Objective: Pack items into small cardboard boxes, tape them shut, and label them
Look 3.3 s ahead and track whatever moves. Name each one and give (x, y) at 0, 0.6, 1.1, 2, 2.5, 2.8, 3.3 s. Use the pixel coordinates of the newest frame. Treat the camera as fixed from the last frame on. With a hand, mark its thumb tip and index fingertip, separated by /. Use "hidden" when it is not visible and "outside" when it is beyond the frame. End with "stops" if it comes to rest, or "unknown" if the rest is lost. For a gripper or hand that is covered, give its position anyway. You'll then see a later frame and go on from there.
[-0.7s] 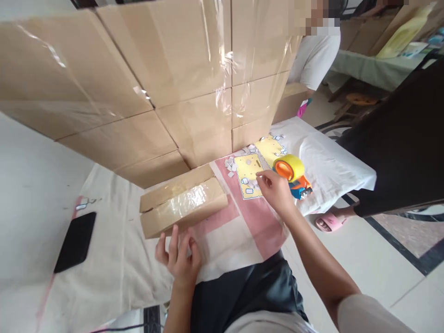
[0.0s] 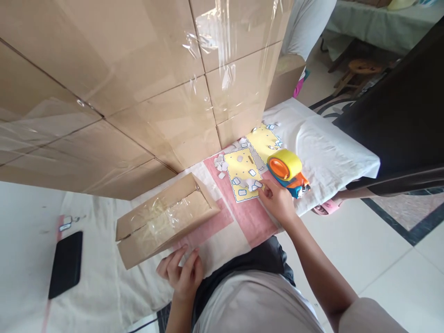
small white label sticker: (258, 185) (255, 188) (249, 186) (251, 187) (252, 187) (252, 185) (263, 187)
left hand: (194, 251)/(198, 250) (255, 187)/(246, 181) (249, 184)/(252, 188) (248, 187)/(253, 192) (248, 187)/(252, 191) (248, 188)/(251, 194) (249, 187)/(242, 179)
right hand: (261, 189)/(259, 183) (257, 191)/(254, 194) (255, 190)/(250, 190) (257, 187)/(255, 188) (258, 185)/(256, 186) (259, 185)/(258, 186) (267, 189)/(263, 186)

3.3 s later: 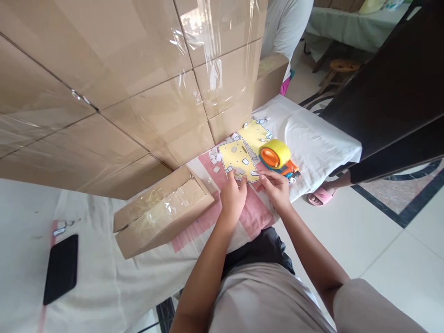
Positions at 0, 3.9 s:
small white label sticker: (255, 174) (199, 193)
left hand: (243, 177)/(236, 170) (127, 224)/(117, 206)
right hand: (259, 175)/(256, 173) (205, 211)/(197, 195)

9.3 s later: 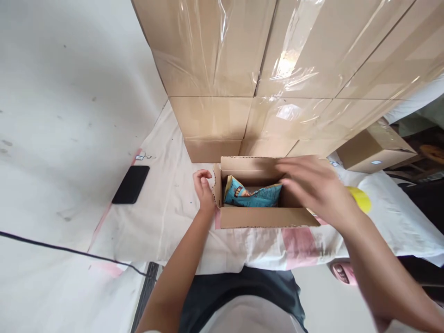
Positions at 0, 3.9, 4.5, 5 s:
tape dispenser with yellow roll: (359, 200) (337, 300) (358, 261) (369, 219)
left hand: (201, 182)/(210, 178) (284, 314)/(290, 311) (243, 245)/(253, 246) (243, 252)/(253, 255)
right hand: (286, 183)/(279, 175) (359, 268)/(367, 329) (387, 235)/(374, 263) (365, 201)/(375, 204)

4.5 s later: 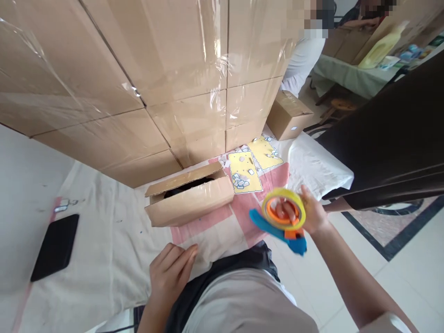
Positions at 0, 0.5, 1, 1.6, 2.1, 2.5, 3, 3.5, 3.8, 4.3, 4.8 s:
tape dispenser with yellow roll: (282, 217) (293, 175) (294, 171) stops
strip of clear tape: (205, 252) (206, 258) (204, 253) (195, 244) (198, 235) (219, 203) (190, 198) (190, 194) (190, 192) stops
left hand: (191, 251)/(198, 248) (194, 257)/(200, 256) (192, 255)/(198, 251) (187, 245)/(192, 244) (198, 241)/(204, 245) (182, 245)/(185, 252) (188, 209)/(171, 183) (188, 210)/(168, 186) (189, 211)/(185, 189) (184, 214)/(193, 197) (182, 216)/(195, 200)
right hand: (294, 187)/(294, 212) (288, 162)/(296, 161) (293, 155)/(301, 146) (190, 266)/(173, 234) (195, 225)/(196, 232) (234, 186)/(231, 189) (192, 191)/(210, 191) (184, 177)/(193, 179) (183, 174)/(191, 175) (180, 173)/(189, 173) (179, 176)/(187, 174)

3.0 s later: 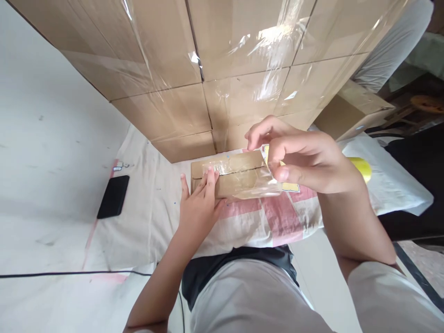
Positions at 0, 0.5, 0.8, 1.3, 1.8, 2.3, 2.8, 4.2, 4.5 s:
strip of clear tape: (255, 182) (230, 179) (230, 176) (230, 174) (230, 174) (225, 176) stops
left hand: (225, 193)/(216, 165) (224, 195)/(213, 166) (224, 196)/(226, 173) (219, 197)/(230, 183) (217, 198)/(232, 187) (219, 199)/(232, 187) (219, 199)/(233, 187) (229, 204)/(233, 188) (230, 204)/(233, 188)
right hand: (272, 175)/(273, 180) (226, 161)/(234, 165) (226, 158)/(233, 161) (223, 156)/(231, 159) (222, 159)/(229, 159) (221, 158)/(228, 160) (220, 157)/(229, 159) (220, 159)/(226, 156) (219, 155)/(228, 161)

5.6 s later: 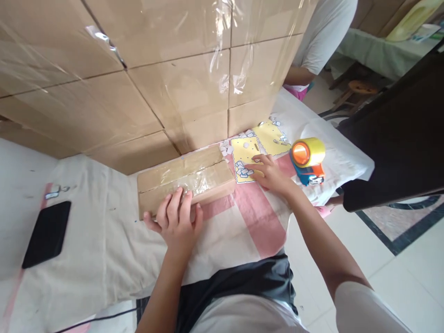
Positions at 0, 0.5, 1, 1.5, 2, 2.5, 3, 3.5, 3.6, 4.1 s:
strip of clear tape: (193, 180) (205, 176) stops
small white label sticker: hidden hidden (252, 165) (259, 159) (256, 160) (257, 159) (256, 161) (256, 160) (256, 160) (261, 155)
left hand: (196, 207)/(190, 192) (199, 204)/(189, 194) (199, 205)/(190, 195) (216, 221)/(212, 222) (256, 169)/(252, 165) (256, 168)/(253, 170) stops
right hand: (252, 174)/(245, 169) (248, 175)/(244, 171) (253, 172)/(251, 174) (259, 159)/(258, 160) (258, 157)/(262, 161) (257, 156)/(263, 161) (255, 157)/(261, 164) (255, 157)/(260, 164) (255, 157)/(261, 164) (262, 151)/(264, 158)

